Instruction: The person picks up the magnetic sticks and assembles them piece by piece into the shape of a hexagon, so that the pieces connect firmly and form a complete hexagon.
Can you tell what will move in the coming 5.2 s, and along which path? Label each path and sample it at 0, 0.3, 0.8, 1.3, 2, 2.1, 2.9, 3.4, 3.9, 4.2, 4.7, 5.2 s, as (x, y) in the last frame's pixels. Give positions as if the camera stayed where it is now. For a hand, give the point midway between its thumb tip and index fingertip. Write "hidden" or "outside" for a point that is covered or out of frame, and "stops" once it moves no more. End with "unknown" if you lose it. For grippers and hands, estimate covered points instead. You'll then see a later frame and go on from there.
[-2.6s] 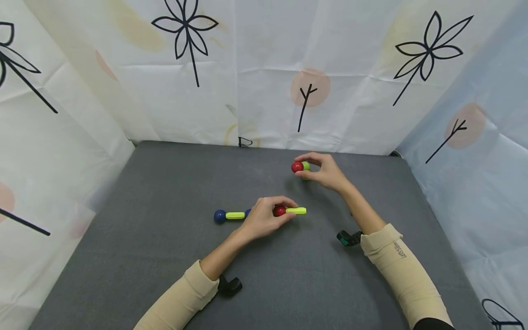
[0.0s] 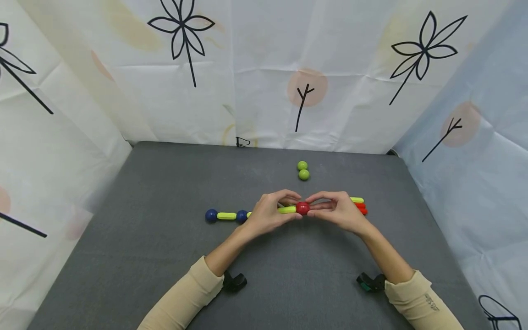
yellow-green magnetic stick: (356, 200) (356, 200) (356, 200) (353, 200) (342, 197) (338, 197) (315, 205) (313, 206) stops
right hand: (308, 211) (308, 212) (343, 191) (355, 197) (344, 196) (340, 197) (315, 207) (314, 207) (312, 206) (314, 195) (305, 174) (304, 179)

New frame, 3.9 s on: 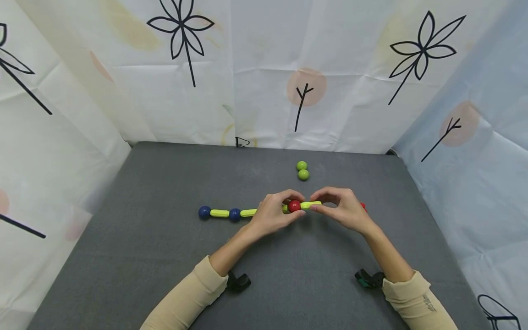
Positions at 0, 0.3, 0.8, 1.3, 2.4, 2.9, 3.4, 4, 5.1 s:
magnetic ball-and-stick chain: (235, 214) (233, 215) (233, 214) (233, 214) (232, 213) (231, 213) (231, 213) (261, 208) (245, 217)
red magnetic ball: (294, 206) (293, 206) (293, 207) (293, 207) (291, 205) (290, 205) (290, 204) (288, 199) (283, 199)
yellow-green magnetic stick: (310, 204) (309, 205) (309, 207) (309, 206) (308, 204) (307, 205) (306, 204) (304, 198) (297, 197)
green magnetic ball: (303, 174) (303, 174) (303, 174) (303, 177) (321, 191) (323, 204) (322, 203) (319, 197) (311, 195)
left hand: (304, 208) (303, 207) (303, 208) (303, 208) (301, 206) (301, 206) (300, 204) (260, 196) (225, 225)
right hand: (311, 205) (313, 195) (304, 174) (304, 179) (319, 192) (322, 207) (316, 205) (313, 199) (306, 197)

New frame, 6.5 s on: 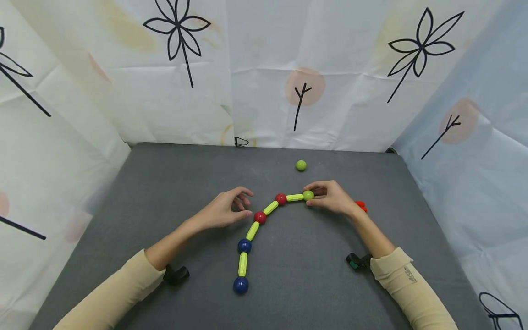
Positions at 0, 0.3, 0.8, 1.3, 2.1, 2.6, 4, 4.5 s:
red magnetic stick: (360, 204) (360, 204) (360, 204) (360, 204) (355, 204) (355, 203) (317, 192) (316, 191)
left hand: (251, 207) (272, 198) (296, 195) (307, 196) (312, 198) (310, 197) (310, 191) (311, 191)
right hand: (305, 198) (309, 198) (322, 191) (342, 191) (357, 202) (357, 201) (321, 189) (321, 188)

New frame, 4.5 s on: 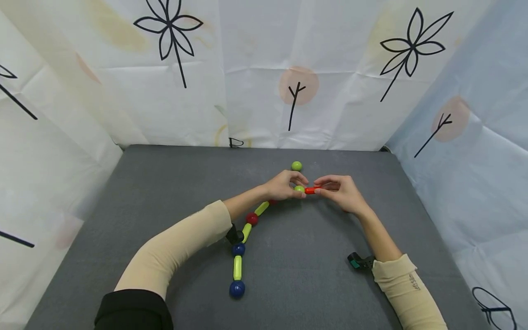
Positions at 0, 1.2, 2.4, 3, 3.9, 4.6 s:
magnetic ball-and-stick chain: (247, 232) (244, 232) (244, 231) (244, 231) (249, 221) (248, 221)
green magnetic ball: (296, 166) (296, 166) (325, 173) (325, 186) stops
left hand: (306, 191) (308, 189) (308, 187) (307, 190) (320, 189) (323, 191)
right hand: (316, 188) (309, 164) (323, 175) (322, 188) (327, 190) (340, 200)

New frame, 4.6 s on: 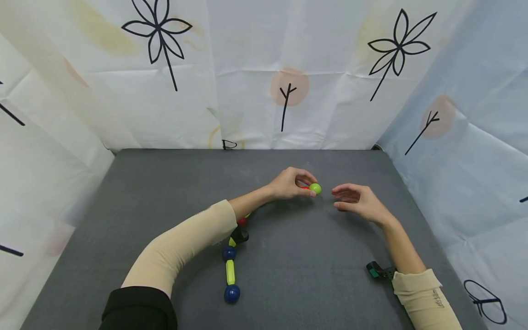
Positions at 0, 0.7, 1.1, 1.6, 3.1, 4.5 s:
magnetic ball-and-stick chain: (243, 223) (242, 222) (241, 222) (242, 221) (242, 209) (237, 207)
green magnetic ball: (315, 189) (315, 190) (314, 189) (314, 188) (306, 191) (296, 204)
red magnetic stick: (305, 188) (305, 189) hidden hidden (292, 191) (283, 198)
red magnetic stick: (343, 204) (343, 201) (332, 192) (329, 192) (320, 193) (307, 218)
left hand: (316, 191) (316, 192) (314, 191) (314, 190) (268, 184) (232, 266)
right hand: (333, 198) (341, 201) (331, 193) (327, 192) (315, 194) (290, 203)

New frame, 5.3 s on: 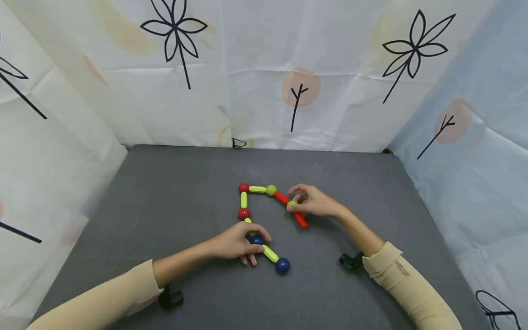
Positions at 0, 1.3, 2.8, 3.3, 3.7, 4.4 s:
magnetic ball-and-stick chain: (244, 200) (244, 190) (256, 209) (255, 207) stops
red magnetic ball: (243, 188) (243, 178) (261, 175) stops
yellow-green magnetic stick: (257, 189) (256, 183) (274, 175) stops
green magnetic ball: (271, 190) (268, 188) (285, 174) (288, 177) stops
green magnetic ball: (292, 205) (283, 210) (294, 196) (305, 194) stops
red magnetic stick: (281, 198) (275, 198) (290, 186) (297, 188) stops
red magnetic stick: (300, 220) (285, 225) (293, 211) (299, 208) stops
left hand: (266, 249) (262, 220) (262, 177) stops
right hand: (288, 202) (280, 207) (283, 189) (292, 190) (290, 182) (291, 181)

